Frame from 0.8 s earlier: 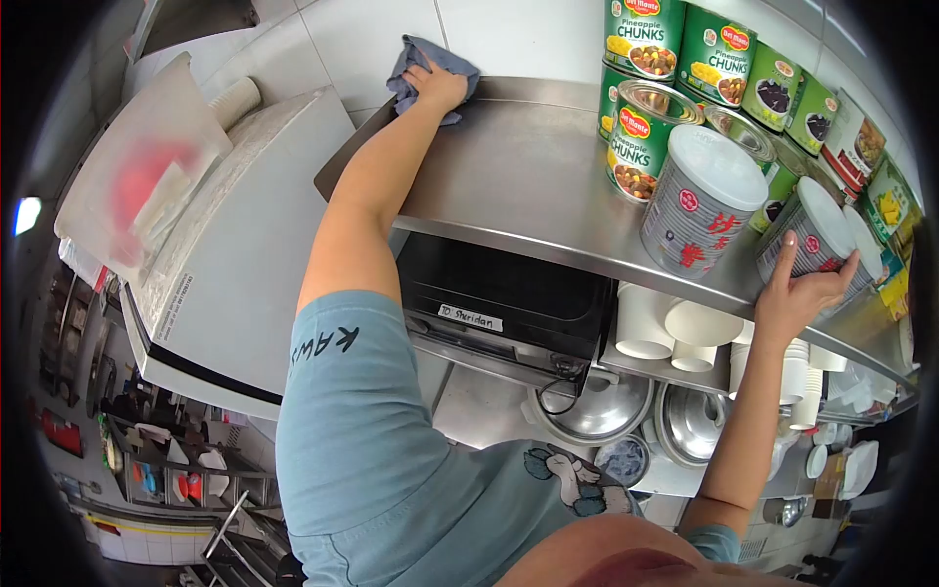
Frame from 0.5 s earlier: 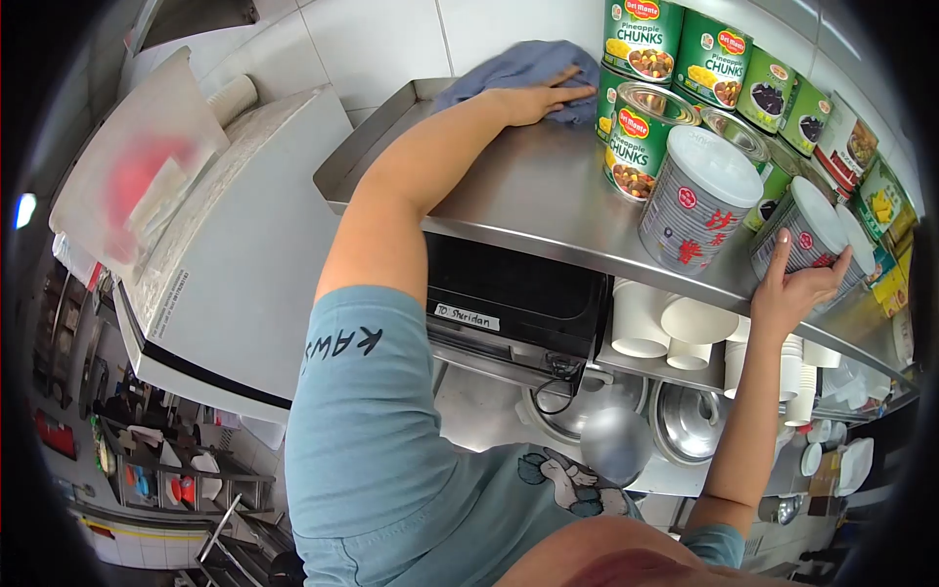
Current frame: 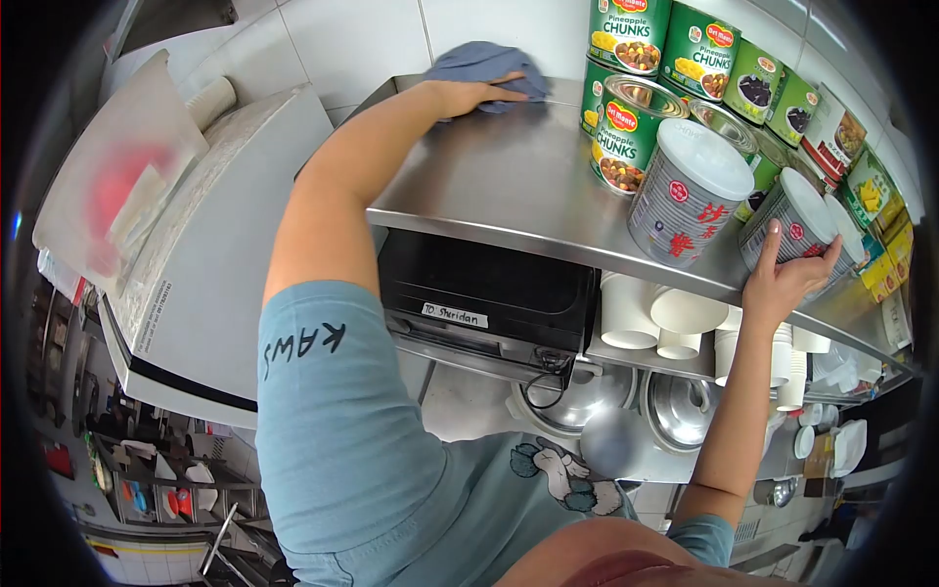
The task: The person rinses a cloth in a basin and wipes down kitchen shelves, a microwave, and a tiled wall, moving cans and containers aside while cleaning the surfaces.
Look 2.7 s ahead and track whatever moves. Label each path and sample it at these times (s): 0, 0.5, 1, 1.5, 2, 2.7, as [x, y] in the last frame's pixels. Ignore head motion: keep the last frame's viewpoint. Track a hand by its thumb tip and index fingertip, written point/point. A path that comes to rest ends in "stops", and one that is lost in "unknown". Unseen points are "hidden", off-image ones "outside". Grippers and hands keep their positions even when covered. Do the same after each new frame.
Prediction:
blue-gray cloth: [484, 72] [390, 92] [303, 233] [366, 438] [380, 509] [271, 275]
left hand: [487, 94]/[521, 102] [395, 97]/[396, 92] [299, 209]/[312, 199] [347, 421]/[369, 408] [358, 498]/[368, 491] [226, 244]/[233, 209]
right hand: [771, 218]/[835, 240] [767, 220]/[834, 241] [767, 221]/[833, 242] [653, 310]/[648, 299] [685, 256]/[674, 243] [688, 270]/[683, 244]

